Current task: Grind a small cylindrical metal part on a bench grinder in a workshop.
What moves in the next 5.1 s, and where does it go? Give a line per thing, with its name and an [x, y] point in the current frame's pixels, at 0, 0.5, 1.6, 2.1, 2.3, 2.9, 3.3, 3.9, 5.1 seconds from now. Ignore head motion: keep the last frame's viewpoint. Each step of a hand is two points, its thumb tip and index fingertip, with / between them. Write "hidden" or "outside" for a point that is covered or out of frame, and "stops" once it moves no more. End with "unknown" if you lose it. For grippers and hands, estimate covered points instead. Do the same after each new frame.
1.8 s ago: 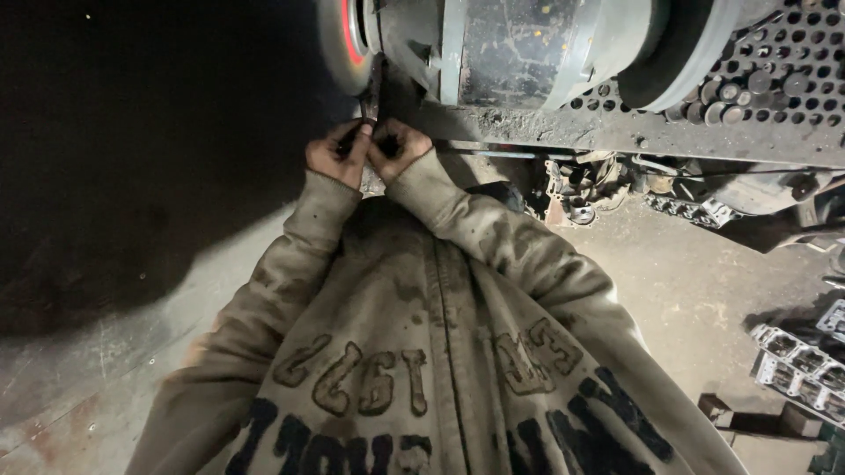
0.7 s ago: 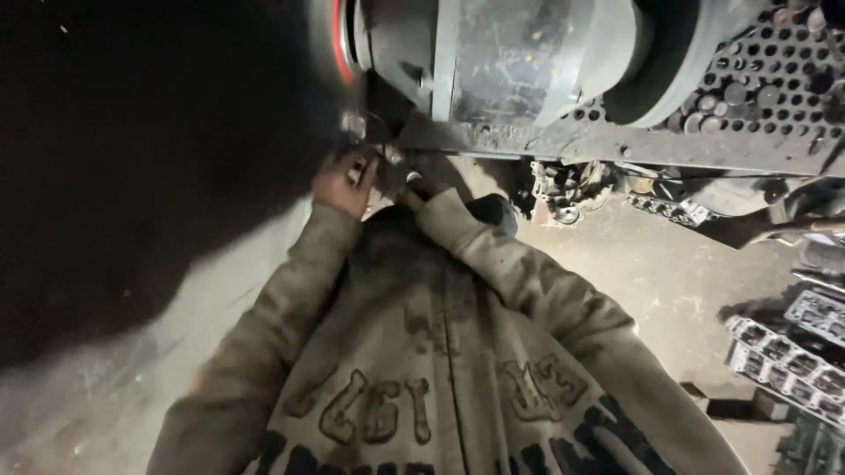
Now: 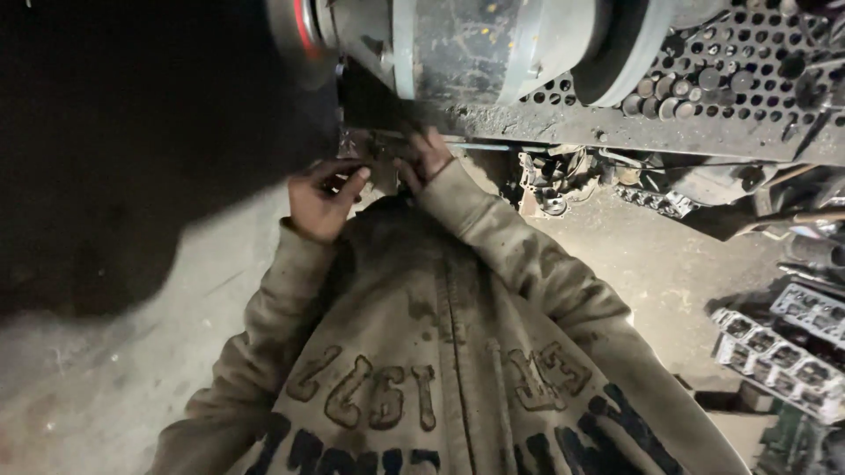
small metal engine valve: [339, 181] [356, 153] [375, 138] [371, 136] [371, 141] [368, 132] [368, 130] [371, 133] [369, 112]
left hand: [365, 169]/[359, 159] [348, 164]/[352, 158] [377, 155]/[371, 149] [374, 155]/[368, 149] [374, 156]/[370, 147] [371, 153]/[361, 148] [370, 151]/[362, 144] [373, 149]/[366, 144] [345, 134]/[334, 108]
right hand: [403, 166]/[414, 136] [381, 190]/[382, 182] [376, 169]/[379, 166] [375, 170]/[377, 163] [374, 167]/[384, 158] [370, 166]/[370, 164] [371, 165]/[371, 162] [373, 162]/[374, 160] [393, 113]/[387, 132]

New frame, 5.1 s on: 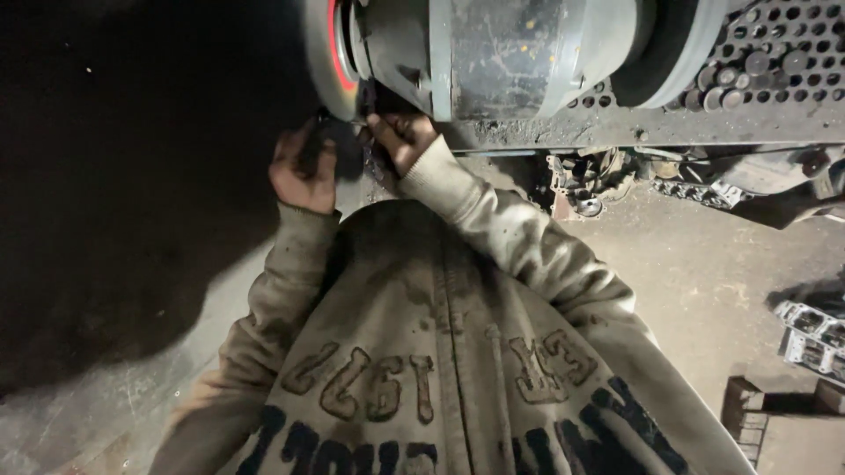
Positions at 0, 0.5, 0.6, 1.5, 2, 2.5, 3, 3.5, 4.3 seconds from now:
right hand: [371, 119]/[369, 137] [376, 108]/[375, 131] [376, 108]/[377, 132] [376, 114]/[375, 135] [375, 118]/[370, 126] [377, 115]/[368, 125] [377, 108]/[369, 131] [382, 107]/[377, 124] [382, 98]/[380, 122]

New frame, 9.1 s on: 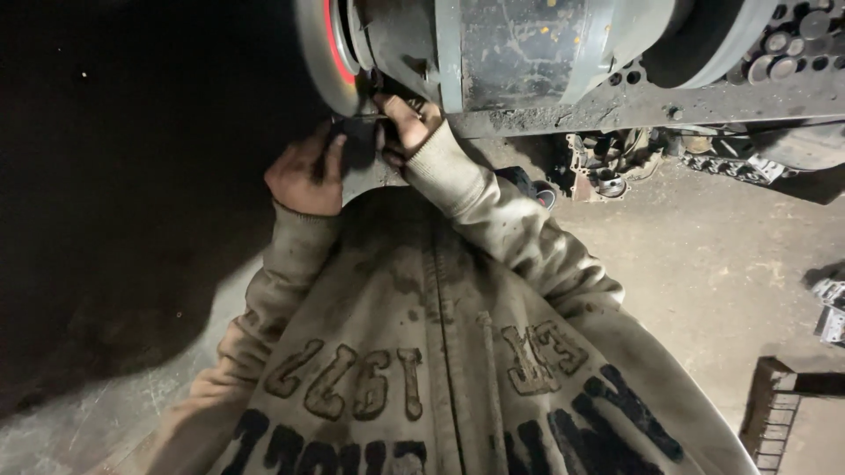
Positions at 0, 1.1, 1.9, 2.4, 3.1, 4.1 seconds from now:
small metal engine valve: [360, 119] [362, 118] [355, 123] [337, 131] [334, 134] [330, 133]
left hand: [337, 138]/[328, 124] [337, 135]/[328, 122] [337, 139]/[328, 127] [327, 138]/[325, 137] [328, 141]/[325, 130] [324, 140]/[333, 145]
right hand: [380, 89]/[377, 113] [378, 90]/[371, 105] [358, 105]/[362, 136] [362, 158]/[363, 142] [359, 139]/[344, 112] [358, 137]/[356, 119]

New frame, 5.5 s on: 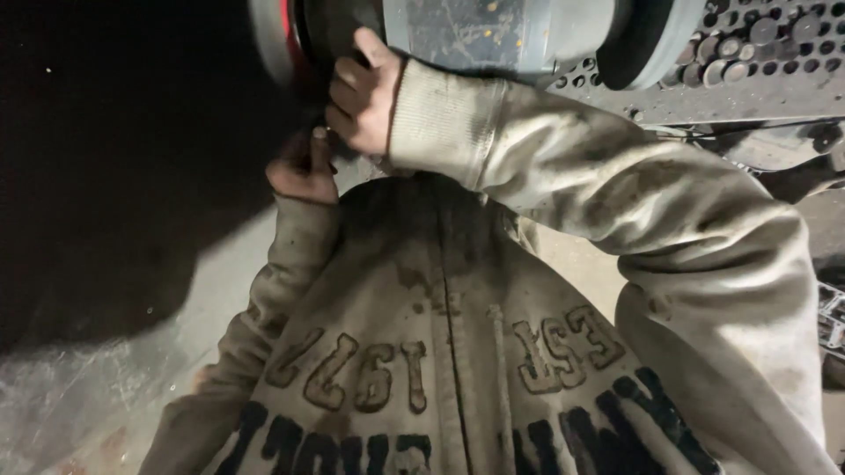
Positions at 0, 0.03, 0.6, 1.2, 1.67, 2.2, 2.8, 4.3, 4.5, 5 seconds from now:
small metal engine valve: [327, 127] [326, 129] [322, 126] [327, 127] [325, 125] [327, 122] [325, 126] [330, 115] [335, 114] [342, 112]
left hand: [319, 132]/[326, 141] [317, 132]/[325, 138] [325, 135]/[320, 130] [329, 138]/[321, 131] [320, 135]/[326, 134] [325, 134]/[322, 129] [324, 137]/[319, 128] [324, 128]/[312, 121] [327, 122]/[317, 117] [338, 125]/[328, 114]
right hand: [353, 131]/[355, 114] [352, 130]/[354, 114] [355, 129]/[358, 111] [361, 124]/[368, 107] [365, 121]/[363, 105] [371, 123]/[378, 105] [361, 128]/[354, 111] [388, 145]/[383, 122] [392, 143]/[378, 119] [400, 123]/[392, 104]

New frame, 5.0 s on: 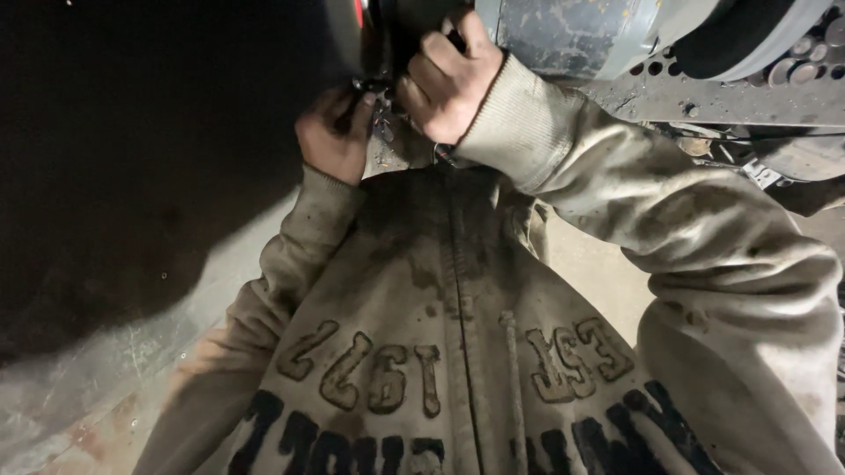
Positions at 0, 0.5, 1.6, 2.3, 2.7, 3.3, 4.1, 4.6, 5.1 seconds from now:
left hand: [369, 99]/[359, 87] [355, 90]/[342, 81] [364, 90]/[355, 76] [369, 86]/[359, 77] [370, 85]/[361, 75] [376, 94]/[363, 80] [378, 101]/[369, 87] [367, 103]/[361, 90] [360, 99]/[356, 90]
right hand: [438, 103]/[434, 82] [427, 139]/[417, 112] [432, 63]/[421, 105] [420, 74]/[409, 97] [424, 67]/[407, 81] [425, 65]/[412, 101] [412, 58]/[404, 77] [403, 57]/[398, 92] [402, 57]/[400, 99]

